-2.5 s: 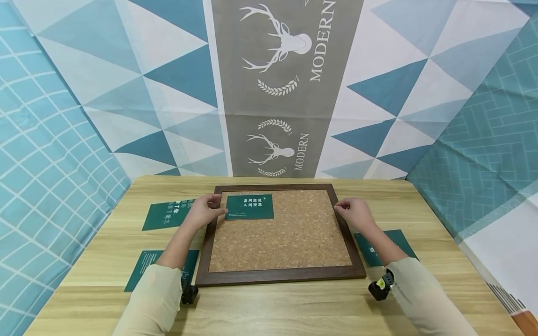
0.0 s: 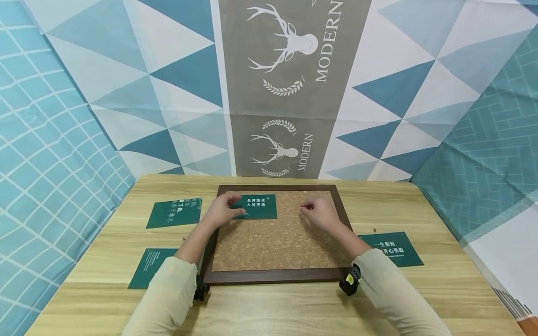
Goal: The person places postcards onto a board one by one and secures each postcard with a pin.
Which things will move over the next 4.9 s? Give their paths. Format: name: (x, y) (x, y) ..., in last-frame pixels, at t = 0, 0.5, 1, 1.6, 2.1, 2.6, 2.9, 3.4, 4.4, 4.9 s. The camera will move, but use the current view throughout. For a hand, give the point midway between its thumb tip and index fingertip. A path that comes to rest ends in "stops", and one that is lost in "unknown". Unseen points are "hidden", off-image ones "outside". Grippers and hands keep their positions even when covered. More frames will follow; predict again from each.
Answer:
small round-headed pin: (301, 208) (294, 208) (288, 209) (283, 210) (279, 212) (278, 213) (278, 212) (277, 213) stops
left hand: (237, 205) (240, 206) (242, 207) (247, 208) (249, 209) (254, 211) stops
right hand: (296, 210) (289, 211) (284, 211) (279, 212) (275, 214) (274, 215) (273, 214) (272, 216) stops

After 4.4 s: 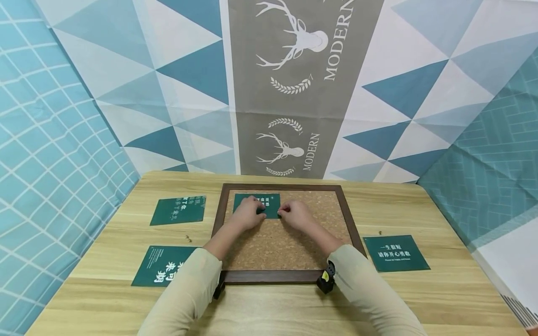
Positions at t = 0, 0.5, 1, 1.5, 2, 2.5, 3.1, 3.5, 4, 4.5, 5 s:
left hand: (261, 213) (261, 214) (260, 214) (260, 214) (260, 214) (260, 214) (260, 214) (261, 214) (258, 213) (251, 210) (240, 211)
right hand: (274, 214) (273, 214) (273, 214) (275, 213) (275, 214) (273, 214) (275, 214) (275, 214) (275, 213) (277, 209) (288, 206)

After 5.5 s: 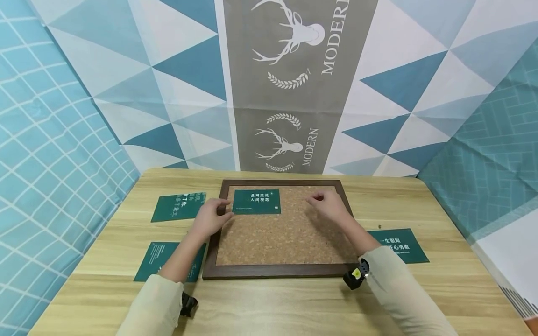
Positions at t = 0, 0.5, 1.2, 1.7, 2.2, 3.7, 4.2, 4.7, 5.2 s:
left hand: (226, 209) (218, 210) (216, 214) stops
right hand: (303, 201) (324, 200) (350, 206) (364, 207) (379, 210) (410, 230) (408, 234) (409, 235) (413, 231)

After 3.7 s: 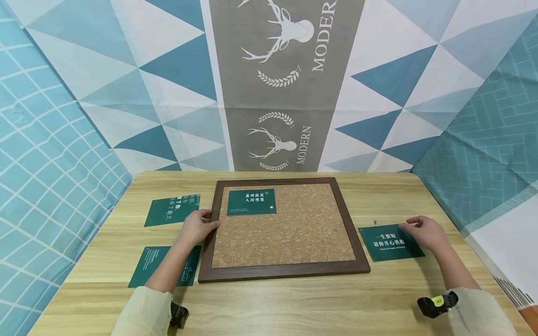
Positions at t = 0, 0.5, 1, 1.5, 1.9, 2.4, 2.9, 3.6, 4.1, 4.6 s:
green postcard with centered white text: (392, 242) (391, 242) (392, 241) (392, 239) (394, 237) (394, 235) (391, 230) (388, 225) (385, 220) (381, 214)
right hand: (405, 226) (403, 229) (404, 231) (408, 226) (410, 223) (409, 220) (406, 215) (403, 210) (401, 206) (397, 200)

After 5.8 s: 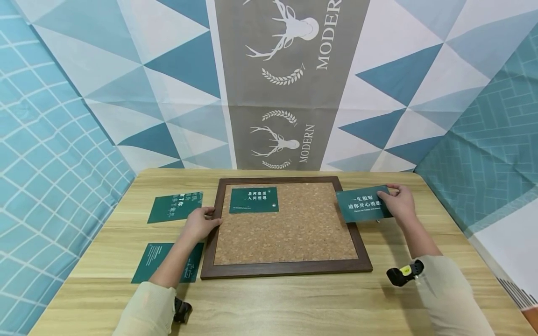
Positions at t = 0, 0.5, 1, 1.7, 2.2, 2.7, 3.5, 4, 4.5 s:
green postcard with centered white text: (367, 203) (360, 201) (355, 199) (348, 198) (342, 197) (336, 195) (327, 196) (322, 196) (316, 198)
right hand: (382, 189) (376, 186) (370, 184) (362, 183) (356, 182) (350, 182) (342, 182) (336, 183) (330, 184)

